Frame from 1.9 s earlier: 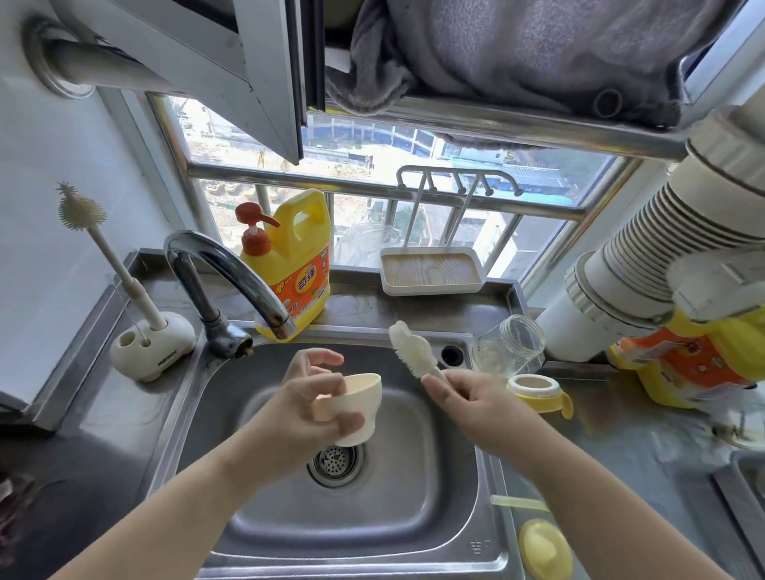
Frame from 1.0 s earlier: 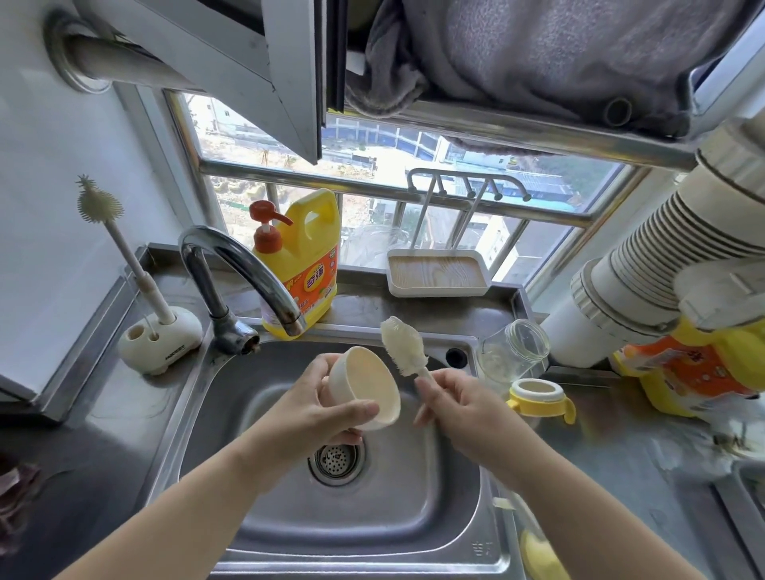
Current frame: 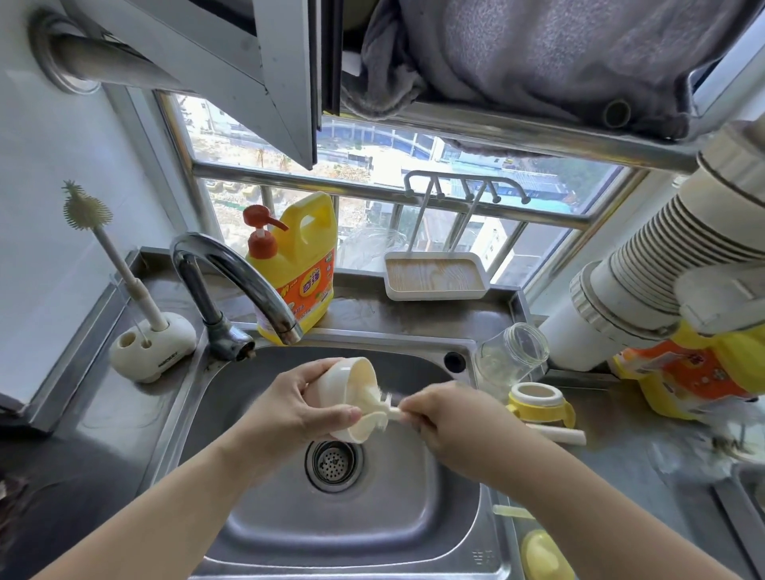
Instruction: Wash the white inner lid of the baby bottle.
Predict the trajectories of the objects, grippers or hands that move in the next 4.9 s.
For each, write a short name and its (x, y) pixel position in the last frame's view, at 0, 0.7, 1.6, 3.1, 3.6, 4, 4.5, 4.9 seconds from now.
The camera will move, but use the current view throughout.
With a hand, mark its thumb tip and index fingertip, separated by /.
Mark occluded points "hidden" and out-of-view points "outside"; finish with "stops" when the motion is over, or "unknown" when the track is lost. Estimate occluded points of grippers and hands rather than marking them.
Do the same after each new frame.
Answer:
white cup-shaped bottle lid: (342, 396) (350, 383) (353, 391) (359, 408) (350, 392) (349, 406) (347, 392) (349, 384)
white long-handled bottle brush: (404, 415) (399, 433) (414, 394) (407, 431) (406, 414) (411, 401) (395, 432) (393, 437)
left hand: (362, 427)/(365, 370) (370, 413)/(370, 351) (369, 408)/(371, 357) (404, 420)/(387, 371) (382, 403)/(372, 366) (380, 401)/(374, 372) (374, 406)/(367, 367) (380, 414)/(372, 360)
right hand: (402, 406)/(402, 417) (396, 421)/(396, 450) (418, 389)/(423, 404) (402, 428)/(399, 437) (401, 409)/(413, 421) (415, 402)/(421, 410) (393, 422)/(391, 446) (390, 430)/(391, 459)

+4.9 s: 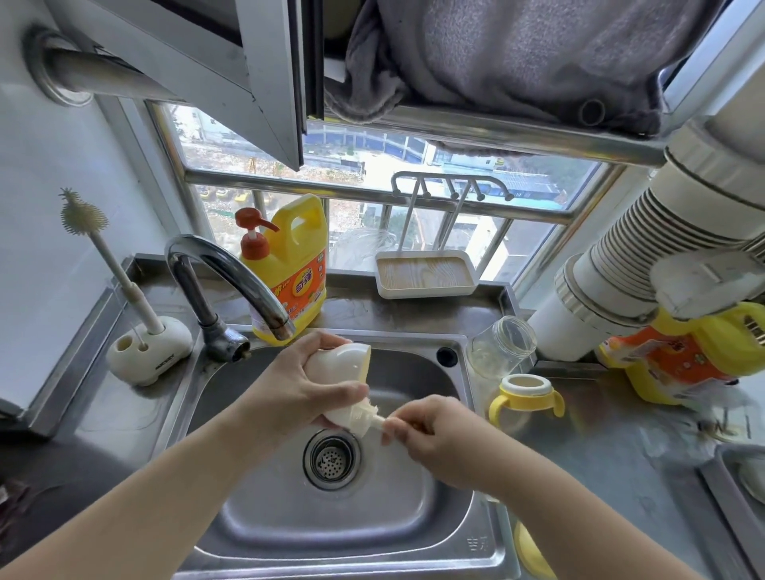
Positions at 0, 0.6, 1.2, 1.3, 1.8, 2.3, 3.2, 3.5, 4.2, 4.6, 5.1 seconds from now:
white cup-shaped bottle lid: (339, 373) (356, 391) (343, 370) (341, 368) (345, 369) (346, 384) (353, 384) (344, 380) (342, 365) (345, 378) (351, 396)
white long-handled bottle brush: (385, 425) (391, 413) (388, 410) (384, 421) (387, 405) (392, 415) (399, 386) (380, 429) (385, 414) (388, 411) (378, 425)
left hand: (369, 399)/(362, 351) (383, 371)/(363, 325) (366, 394)/(357, 350) (367, 399)/(356, 351) (367, 387)/(352, 354) (369, 436)/(371, 357) (367, 396)/(372, 350) (361, 409)/(367, 350) (366, 389)/(357, 322) (367, 418)/(366, 344) (372, 416)/(382, 361)
right hand: (382, 418)/(383, 446) (391, 409)/(395, 434) (387, 404)/(392, 426) (381, 411)/(378, 442) (386, 402)/(389, 424) (389, 412)/(386, 438) (400, 379)/(410, 392) (377, 418)/(380, 452) (383, 404)/(380, 443) (388, 409)/(387, 440) (377, 420)/(379, 454)

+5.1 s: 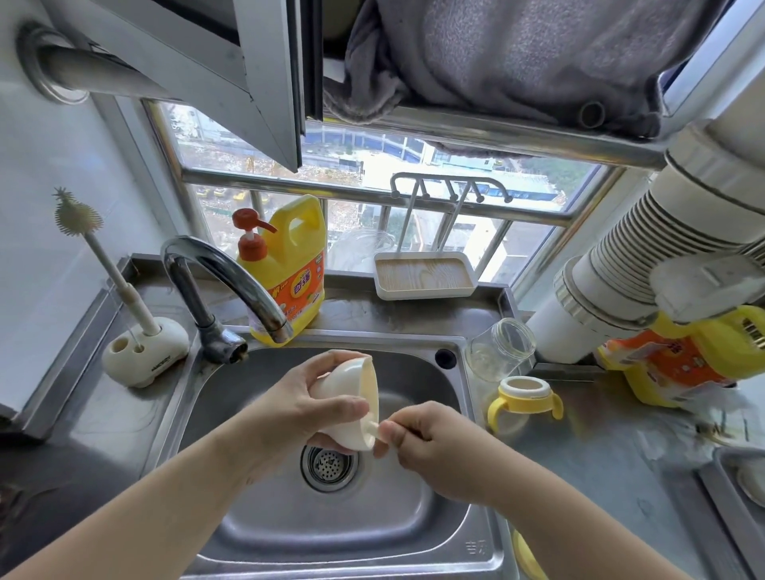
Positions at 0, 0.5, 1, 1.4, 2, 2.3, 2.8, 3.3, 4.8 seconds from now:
white cup-shaped bottle lid: (349, 401) (350, 389) (357, 400) (351, 383) (352, 382) (360, 383) (353, 383) (377, 389) (494, 440)
white long-handled bottle brush: (377, 429) (374, 414) (390, 395) (389, 404) (391, 388) (403, 377) (394, 407) (402, 415) (588, 488)
left hand: (370, 421)/(380, 364) (356, 412)/(371, 360) (367, 413)/(378, 376) (362, 411)/(365, 352) (367, 403)/(377, 353) (369, 400)/(381, 356) (361, 407)/(369, 346) (404, 375)/(384, 349) (495, 433)/(490, 424)
right hand: (375, 424)/(377, 459) (370, 406)/(384, 455) (392, 395)/(414, 415) (384, 389)/(384, 439) (393, 380)/(413, 408) (407, 370)/(422, 395) (391, 393)/(390, 442) (399, 408)/(410, 449) (591, 489)/(605, 533)

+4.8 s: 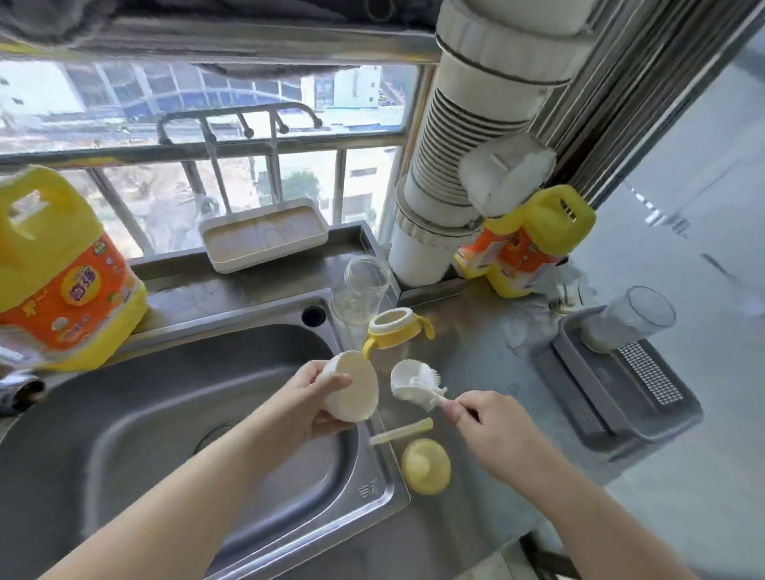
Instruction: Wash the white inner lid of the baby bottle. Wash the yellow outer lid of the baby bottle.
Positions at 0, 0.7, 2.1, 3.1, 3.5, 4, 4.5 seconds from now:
white cup-shaped bottle lid: (350, 387) (409, 378) (396, 369) stops
white long-handled bottle brush: (442, 401) (473, 403) (472, 429) (159, 385) (158, 404) (169, 384) (179, 373)
yellow dome-shaped bottle lid: (426, 466) (426, 466) (416, 461) (88, 424) (74, 426) (101, 427) (116, 417)
left hand: (351, 380)/(349, 371) (401, 355)/(406, 364) (411, 472)/(412, 461) (58, 444)/(74, 414) (53, 450)/(76, 405) (91, 459)/(99, 421) (115, 441)/(107, 429)
right hand: (445, 400)/(460, 435) (472, 401)/(502, 428) (452, 436)/(466, 449) (154, 381)/(181, 394) (153, 398)/(173, 404) (163, 378)/(180, 388) (181, 365)/(188, 377)

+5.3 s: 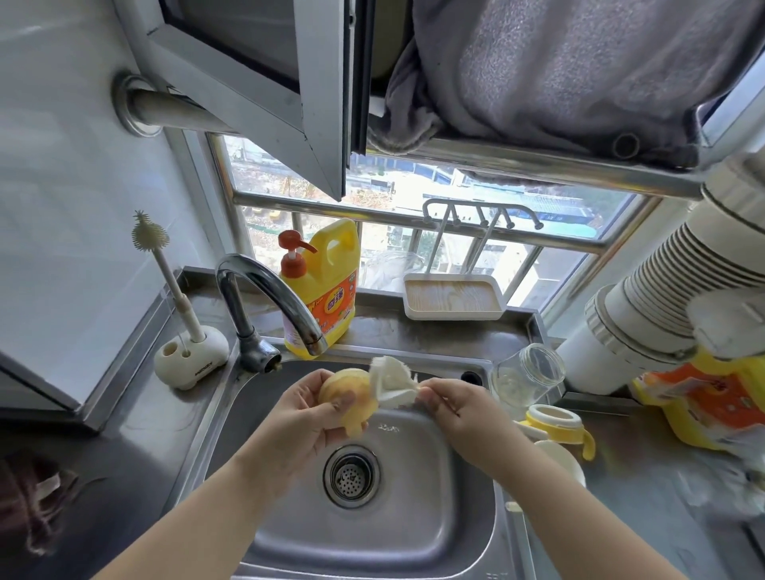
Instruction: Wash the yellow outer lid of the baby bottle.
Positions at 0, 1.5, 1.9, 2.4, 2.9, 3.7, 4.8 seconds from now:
white long-handled bottle brush: (415, 391) (422, 399) (406, 408) (407, 400) (412, 404) (410, 398) (433, 389)
yellow dome-shaped bottle lid: (348, 398) (361, 410) (354, 407) (361, 411) (358, 388) (361, 402) (383, 398)
left hand: (362, 401)/(353, 394) (359, 397)/(370, 396) (373, 428)/(381, 399) (377, 425)/(392, 400) (369, 419)/(387, 388) (377, 419)/(389, 401) (396, 411)/(377, 415)
right hand: (416, 389)/(408, 407) (425, 398)/(420, 410) (414, 401)/(408, 411) (416, 390)/(411, 399) (419, 396)/(415, 405) (416, 391)/(411, 402) (438, 385)/(424, 395)

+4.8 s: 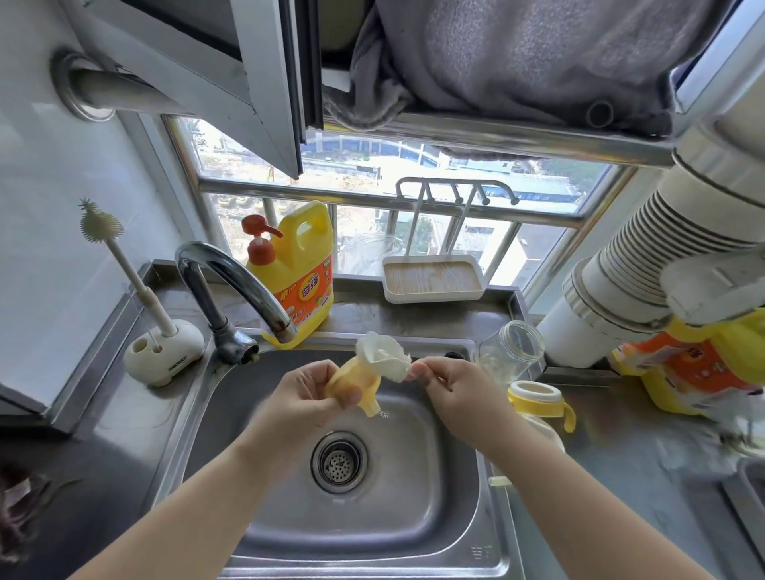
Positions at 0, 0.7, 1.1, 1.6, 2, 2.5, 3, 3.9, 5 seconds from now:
white long-handled bottle brush: (409, 371) (400, 383) (400, 382) (394, 376) (409, 368) (410, 380) (410, 388) (374, 405) (385, 387)
yellow dome-shaped bottle lid: (354, 383) (343, 395) (347, 376) (345, 388) (353, 378) (350, 387) (349, 385) (316, 379) (325, 401)
left hand: (368, 395)/(349, 400) (353, 358)/(369, 371) (359, 381)/(357, 382) (358, 394)/(362, 393) (359, 383)/(355, 391) (341, 369)/(358, 378) (344, 378)/(364, 381) (319, 386)/(332, 381) (331, 423)/(339, 384)
right hand: (413, 366)/(401, 377) (404, 380)/(398, 394) (406, 376)/(402, 390) (402, 369)/(393, 380) (415, 363)/(403, 375) (412, 375)/(402, 392) (411, 385)/(408, 395) (378, 401)/(378, 406) (387, 383)/(382, 395)

